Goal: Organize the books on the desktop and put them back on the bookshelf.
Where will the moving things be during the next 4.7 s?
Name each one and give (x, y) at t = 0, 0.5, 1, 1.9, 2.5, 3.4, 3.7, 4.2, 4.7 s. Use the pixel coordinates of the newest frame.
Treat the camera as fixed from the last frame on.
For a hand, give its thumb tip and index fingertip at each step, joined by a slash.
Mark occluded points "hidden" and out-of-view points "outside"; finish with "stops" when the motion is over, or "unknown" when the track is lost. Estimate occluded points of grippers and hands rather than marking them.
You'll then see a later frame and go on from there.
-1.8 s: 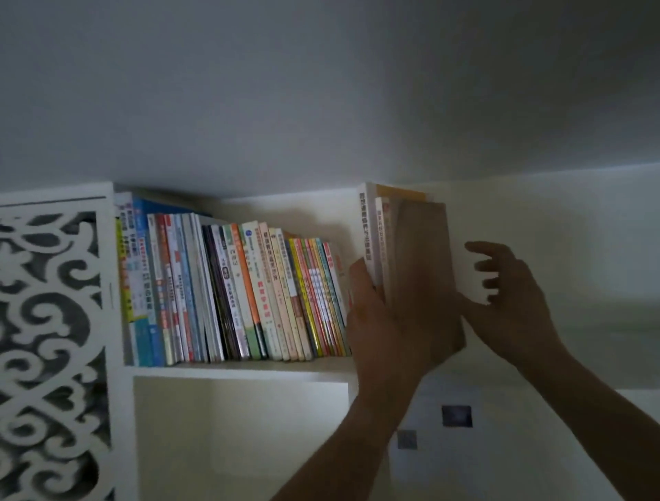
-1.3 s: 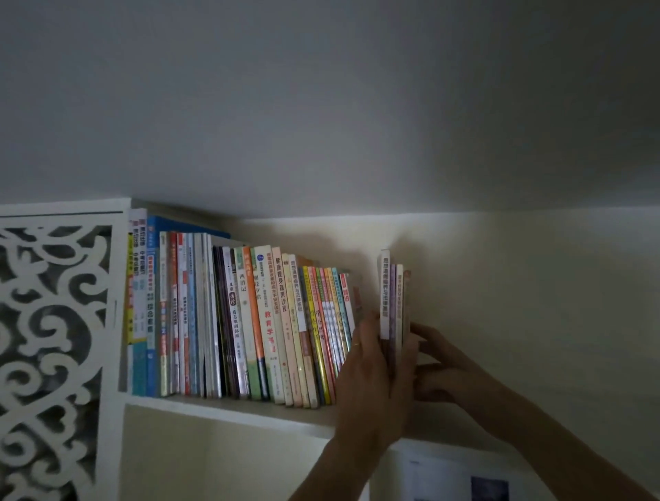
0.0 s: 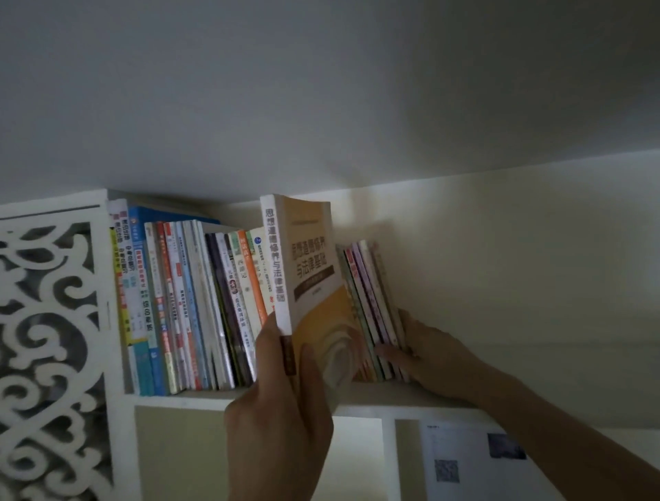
white and orange textbook: (304, 300) (196, 352) (194, 377) (315, 291) (305, 260) (311, 283) stops
bunch of thin purple and brown books: (379, 308) (371, 301) (368, 296) (473, 262) (387, 271) (383, 305) (396, 286) (396, 287) (382, 307)
bunch of thin colorful books: (356, 305) (356, 305) (333, 311) (424, 283) (350, 296) (334, 265) stops
thin white book with red title: (362, 290) (362, 290) (362, 290) (362, 290) (362, 290) (362, 290) (362, 290) (399, 359) (346, 279)
left hand: (313, 348)/(289, 317) (212, 415)/(194, 375) (196, 421)/(187, 375) (324, 330)/(304, 301) (346, 337)/(323, 285) (381, 344)/(364, 288) (380, 304)/(365, 268) (385, 277)/(374, 248) (342, 244)/(295, 168)
right hand: (374, 345)/(379, 304) (339, 320)/(392, 272) (324, 328)/(397, 272) (392, 304)/(494, 252) (324, 333)/(403, 258) (374, 332)/(389, 305) (399, 325)/(408, 328) (402, 324)/(412, 330) (389, 337)/(379, 299)

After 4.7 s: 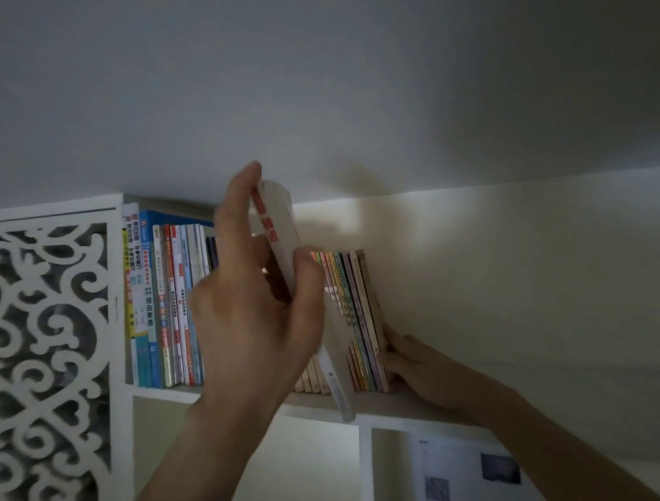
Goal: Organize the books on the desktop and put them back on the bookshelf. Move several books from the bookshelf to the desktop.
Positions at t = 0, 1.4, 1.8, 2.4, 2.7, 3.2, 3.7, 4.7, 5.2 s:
bunch of thin purple and brown books: (368, 315) (334, 330) (389, 299) stops
thin white book with red title: (299, 284) (375, 329) hidden hidden hidden hidden hidden hidden hidden
left hand: (305, 252)/(261, 181) (368, 387)/(365, 341) outside/(304, 484) outside outside outside outside outside outside
right hand: (372, 346)/(366, 307) (382, 393)/(389, 372) outside outside outside outside outside outside outside

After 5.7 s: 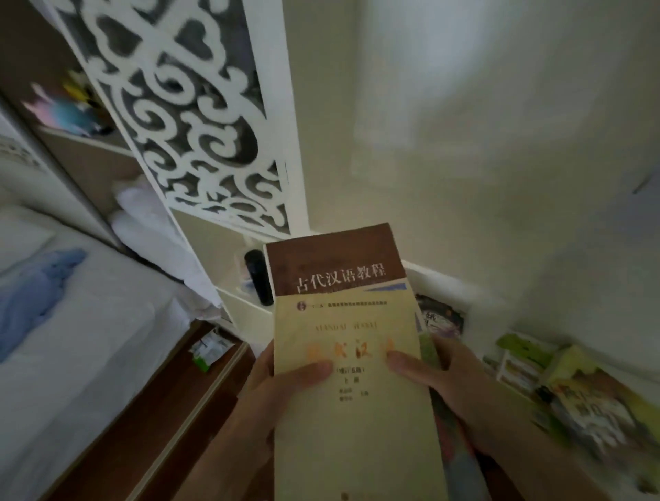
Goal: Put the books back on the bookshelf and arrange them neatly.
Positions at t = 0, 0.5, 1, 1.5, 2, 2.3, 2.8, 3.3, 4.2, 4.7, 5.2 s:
pale yellow textbook: (356, 398) outside outside hidden hidden outside outside outside outside outside outside
left hand: (340, 380)/(329, 344) outside unknown

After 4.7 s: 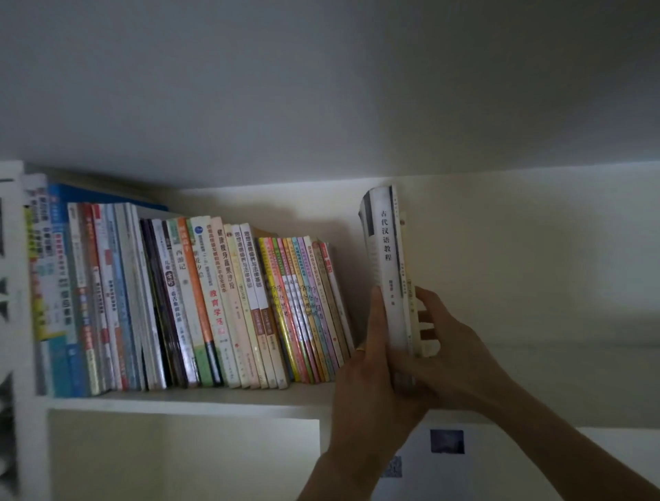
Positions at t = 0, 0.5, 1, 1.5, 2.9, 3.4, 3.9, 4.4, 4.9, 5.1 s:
pale yellow textbook: (410, 289) (409, 292) (408, 293) (412, 303) (516, 369) hidden hidden hidden hidden hidden
brown textbook and illustrated magazine bunch: (390, 284) (390, 281) (390, 287) (394, 294) (388, 284) (352, 315) outside outside outside outside
left hand: (442, 384)/(374, 291) (433, 387)/(393, 304) (432, 393)/(391, 309) (422, 383)/(395, 313) (417, 327)/(368, 295) (373, 405)/(294, 318) outside outside outside outside
right hand: (374, 351)/(399, 280) (373, 361)/(411, 300) (389, 373)/(410, 300) (409, 353)/(412, 302) (561, 385)/(545, 357) (377, 295)/(372, 271) (75, 308)/(136, 258) (123, 352)/(150, 286) (103, 361)/(148, 282) (104, 358)/(146, 283)

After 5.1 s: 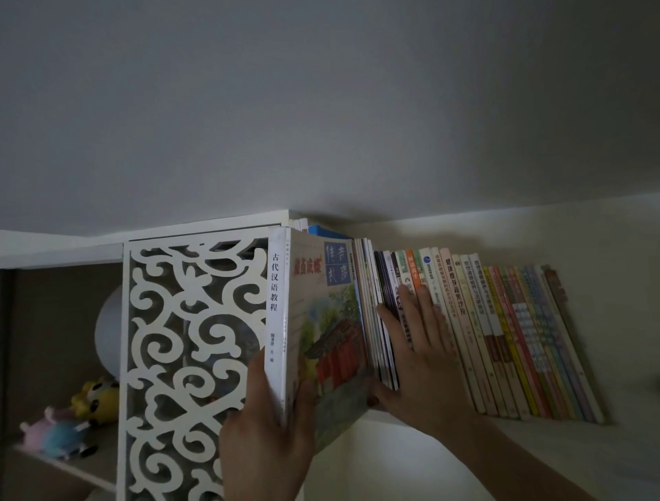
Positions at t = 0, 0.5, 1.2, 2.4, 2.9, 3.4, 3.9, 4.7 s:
white and orange textbook: (496, 331) (496, 331) (496, 331) (496, 331) (496, 331) (533, 321) (542, 321) (543, 320)
bunch of thin purple and brown books: (560, 341) (560, 341) (560, 341) (560, 341) (560, 341) (587, 332) hidden hidden
bunch of thin colorful books: (529, 341) (529, 341) (529, 341) (529, 341) (529, 341) (560, 334) (575, 333) (576, 331)
brown textbook and illustrated magazine bunch: (315, 336) (319, 342) (291, 348) (264, 352) (280, 354) (288, 356) (304, 316) (353, 307)
row of assorted upright books: (412, 322) (412, 322) (412, 322) (412, 322) (413, 323) (444, 322) (451, 322) (452, 321)
left hand: (312, 384)/(275, 348) (318, 388)/(280, 354) (292, 410)/(259, 371) (269, 407)/(241, 361) unknown
right hand: (363, 369)/(384, 306) (395, 335)/(422, 293) (398, 341)/(395, 312) (331, 333)/(364, 279) (338, 320)/(339, 289) (356, 320)/(362, 286) (364, 319)/(370, 291) (369, 306)/(373, 269)

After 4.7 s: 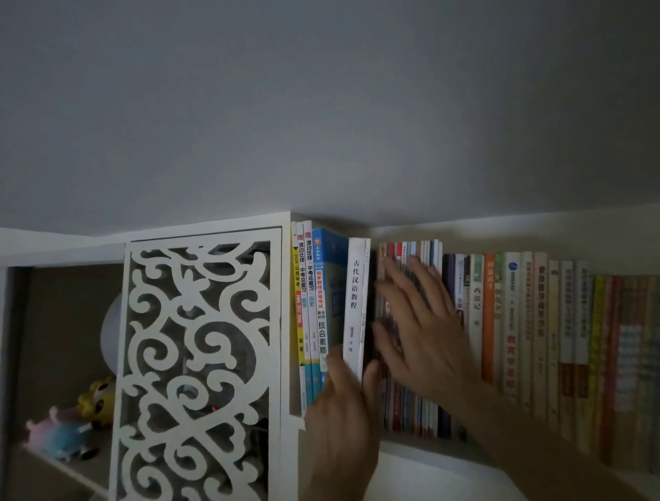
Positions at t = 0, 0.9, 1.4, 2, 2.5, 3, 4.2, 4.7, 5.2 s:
bunch of thin purple and brown books: hidden outside outside (635, 342) (653, 318) stops
bunch of thin colorful books: (624, 362) (621, 373) (645, 343) (595, 361) (655, 359) stops
thin white book with red title: (623, 374) (623, 374) (623, 374) (623, 374) (623, 374) outside (648, 339) (659, 346) (648, 326)
brown textbook and illustrated magazine bunch: (357, 320) (340, 290) (349, 332) stops
row of assorted upright books: (469, 341) (458, 342) (450, 344) (429, 338) stops
left hand: (382, 366)/(357, 345) (366, 368)/(345, 318) (454, 401)/(439, 336) (595, 408)/(538, 340) outside outside outside/(632, 330) outside/(640, 368) outside
right hand: (375, 320)/(381, 279) (351, 330)/(358, 280) (597, 359)/(657, 301) (596, 400)/(599, 331) outside outside outside outside outside

